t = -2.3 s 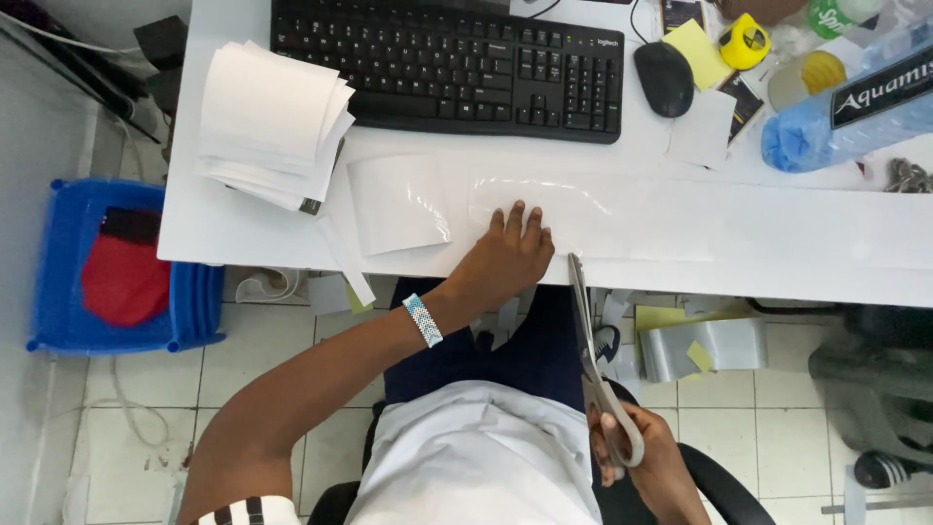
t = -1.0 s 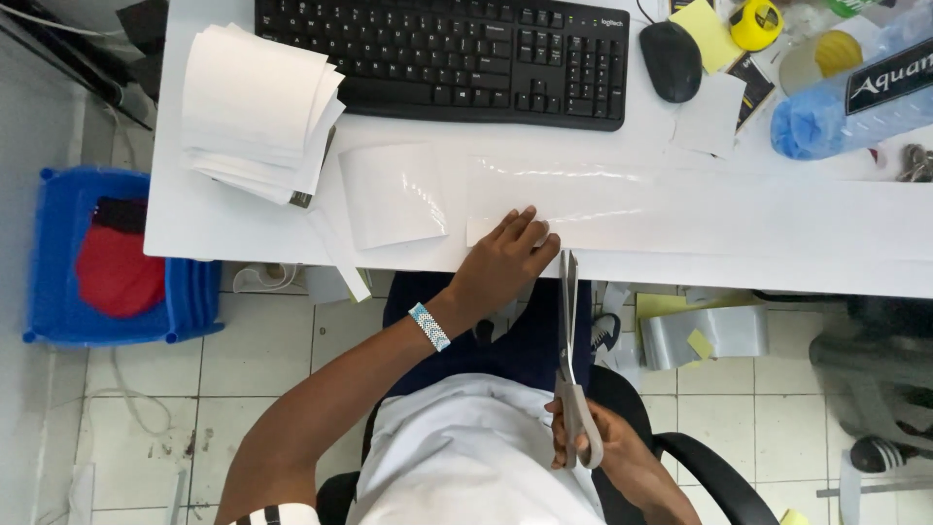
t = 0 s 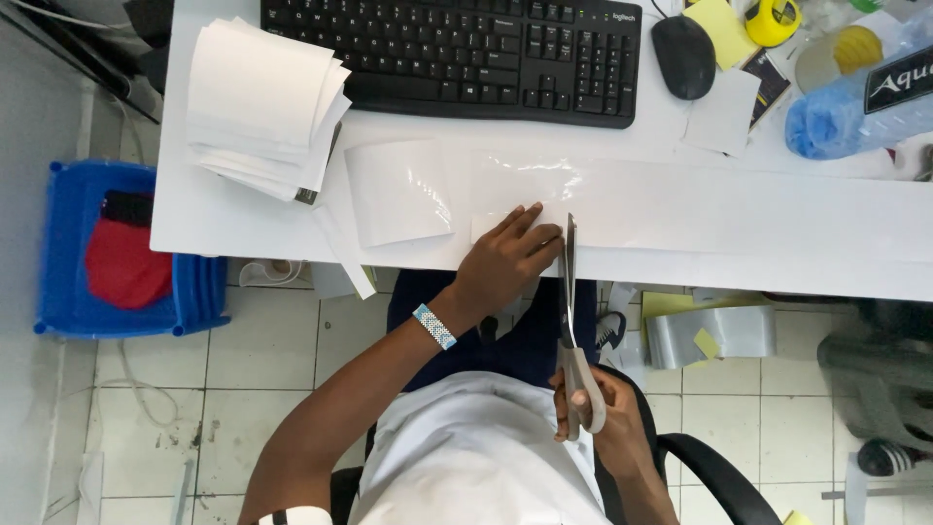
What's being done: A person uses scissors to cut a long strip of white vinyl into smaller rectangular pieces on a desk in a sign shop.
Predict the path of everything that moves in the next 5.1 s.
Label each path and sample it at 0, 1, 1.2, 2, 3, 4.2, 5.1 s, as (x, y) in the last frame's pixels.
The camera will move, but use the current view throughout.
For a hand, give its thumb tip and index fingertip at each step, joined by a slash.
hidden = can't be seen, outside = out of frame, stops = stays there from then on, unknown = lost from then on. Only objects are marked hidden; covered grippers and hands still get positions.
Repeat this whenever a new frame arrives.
large grey-handled scissors: (570, 332) (568, 322) (568, 323) (564, 322) (565, 323) (559, 270) (556, 269)
left hand: (543, 246)/(562, 242) (548, 247)/(561, 243) (550, 248)/(560, 244) (549, 247)/(556, 240) (545, 237)/(551, 228) (550, 231)/(545, 234) (546, 231)/(542, 232)
right hand: (570, 391)/(551, 386) (578, 382)/(550, 383) (575, 370)/(552, 383) (559, 366)/(549, 379) (560, 365)/(552, 380) (555, 305)/(539, 319) (546, 309)/(541, 324)

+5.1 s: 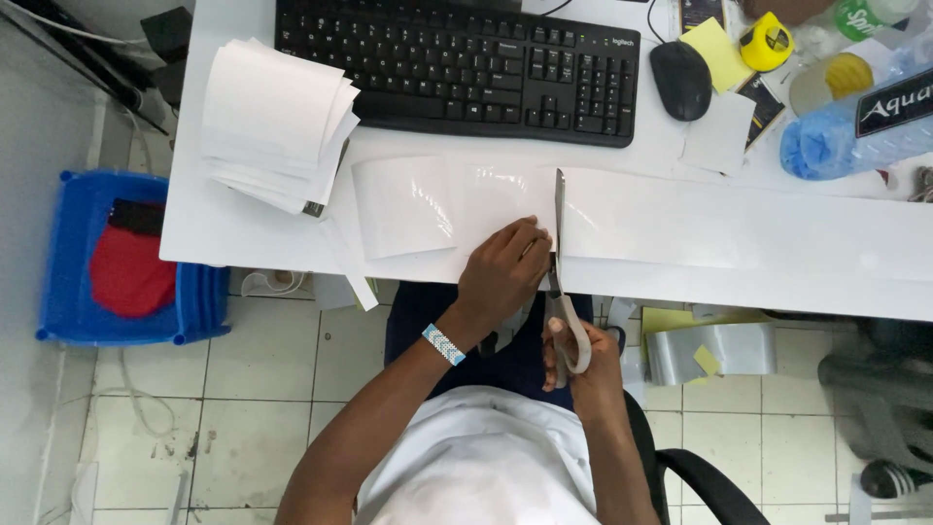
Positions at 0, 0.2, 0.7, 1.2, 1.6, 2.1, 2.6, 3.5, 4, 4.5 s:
large grey-handled scissors: (558, 283) (558, 283) (557, 283) (568, 285) (574, 281) (569, 282) (566, 266) (566, 263) (603, 287) (605, 289)
long white vinyl strip: (700, 225) (701, 225) (709, 226) (708, 228) (710, 227) (707, 226) (701, 223) (748, 233) (777, 242) (778, 243)
rectangular white vinyl piece: hidden hidden hidden hidden hidden hidden hidden (509, 205) (503, 208) (485, 215)
left hand: (549, 245)/(545, 247) (550, 246)/(547, 246) (547, 246)/(546, 243) (542, 247)/(548, 235) (551, 252)/(554, 219) (553, 249)/(551, 233) (556, 245)/(547, 242) (557, 246)/(542, 254) (549, 245)/(547, 233) (577, 280)/(576, 241)
right hand: (549, 322)/(543, 337) (548, 323)/(542, 338) (549, 320)/(542, 332) (576, 313)/(557, 333) (590, 311)/(563, 327) (582, 309)/(565, 329) (573, 292)/(552, 313) (569, 289)/(558, 315) (587, 323)/(581, 332) (591, 323)/(588, 337)

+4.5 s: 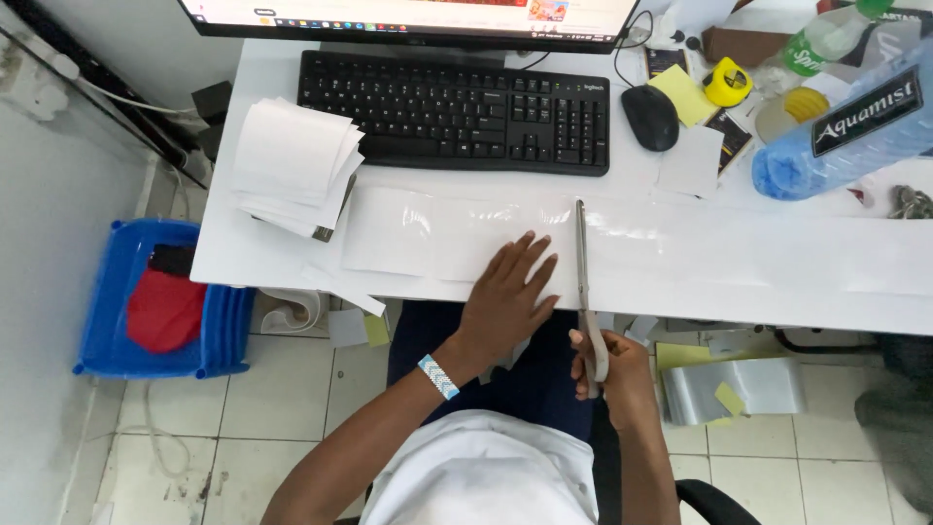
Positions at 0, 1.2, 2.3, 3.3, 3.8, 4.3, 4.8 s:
large grey-handled scissors: (585, 300) (646, 358) (642, 385) (640, 378) (639, 378) (639, 369) (633, 369)
long white vinyl strip: (736, 249) (775, 265) (762, 252) (759, 246) (760, 245) (756, 243) (752, 244)
left hand: (558, 293)/(555, 257) (607, 297)/(606, 268) (618, 285)/(625, 282) stops
right hand: (573, 332)/(572, 347) (649, 394)/(633, 411) (654, 433)/(627, 432) (649, 424)/(627, 425) (650, 428)/(628, 423) (651, 420)/(635, 415) (636, 411)/(632, 419)

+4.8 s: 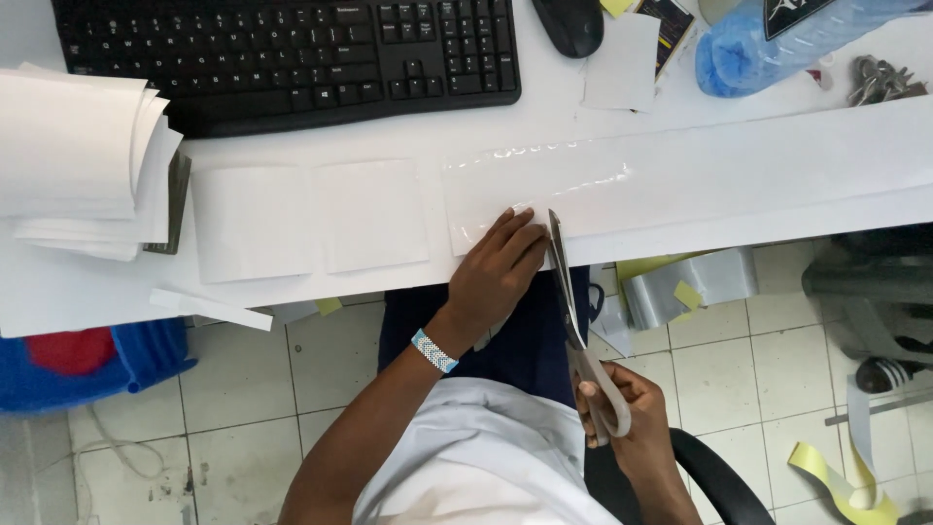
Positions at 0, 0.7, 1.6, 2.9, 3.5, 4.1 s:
large grey-handled scissors: (573, 332) (568, 334) (565, 330) (559, 285) stops
right hand: (578, 381)/(577, 386) (567, 383)/(565, 387) (570, 384)/(569, 388) (561, 332)/(558, 342) (562, 334)/(557, 343) (557, 333)/(556, 349)

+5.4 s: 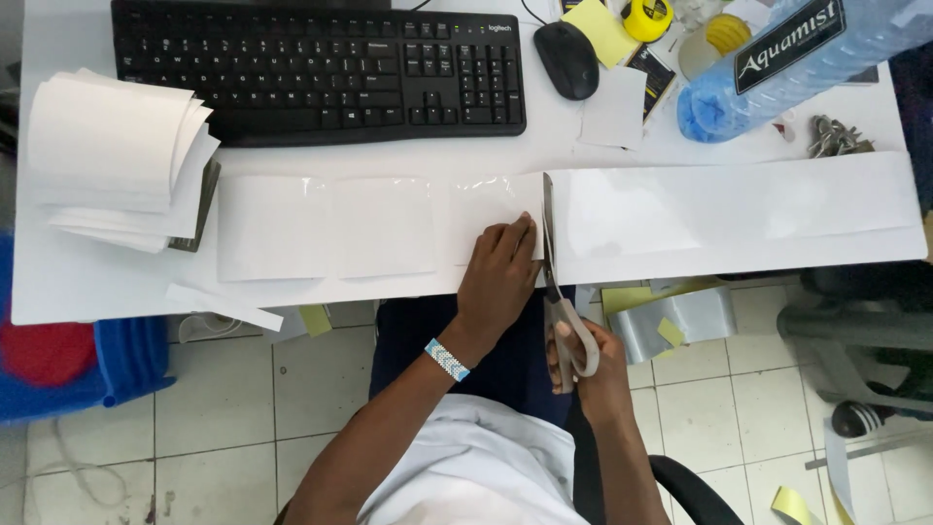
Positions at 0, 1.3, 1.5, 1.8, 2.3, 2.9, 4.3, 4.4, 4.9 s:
large grey-handled scissors: (554, 287) (547, 270) (547, 270) (547, 269) (548, 270) (553, 271) (561, 269) (573, 269) (590, 278)
long white vinyl strip: (688, 207) (680, 206) (679, 205) (680, 205) (682, 207) (685, 208) (722, 205) stops
rectangular white vinyl piece: hidden hidden hidden hidden hidden hidden (491, 219) (491, 220) (461, 223)
left hand: (532, 254)/(535, 224) (529, 248)/(530, 233) (530, 249)/(529, 233) (533, 252)/(529, 233) (531, 250)/(529, 233) (529, 255)/(533, 229) (541, 256)/(534, 223) (543, 253)/(533, 224) (548, 255)/(501, 212)
right hand: (556, 324)/(548, 338) (555, 307)/(540, 314) (551, 302)/(543, 316) (549, 305)/(542, 316) (554, 305)/(544, 315) (567, 300)/(555, 313) (582, 299)/(568, 313) (587, 300)/(575, 313) (610, 312)/(594, 325)

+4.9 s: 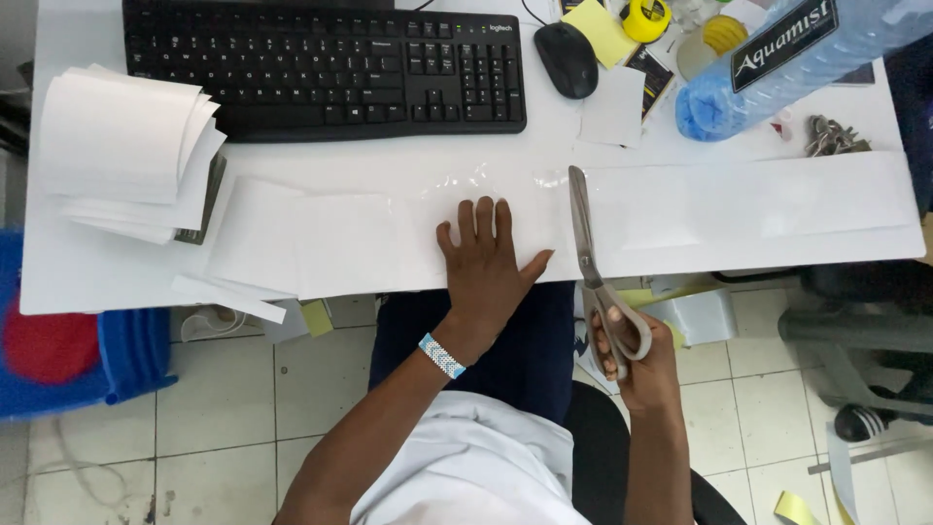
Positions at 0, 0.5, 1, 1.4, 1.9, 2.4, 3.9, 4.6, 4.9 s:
large grey-handled scissors: (590, 274) (621, 284) (620, 336) (622, 335) (625, 338) (631, 375) (614, 323) (607, 319) (605, 320)
left hand: (549, 251)/(503, 209) (551, 260)/(569, 225) (550, 266)/(539, 221) (569, 265)/(574, 225) (563, 251)/(586, 224) (576, 245)/(583, 228) (587, 255)/(594, 243) (586, 248)/(592, 238) (581, 242)/(589, 234)
right hand: (610, 308)/(594, 320) (638, 320)/(619, 330) (641, 382)/(608, 388) (638, 377)/(617, 390) (650, 381)/(620, 395) (654, 415)/(622, 428) (623, 360)/(601, 375) (612, 358)/(600, 373) (608, 360)/(598, 373)

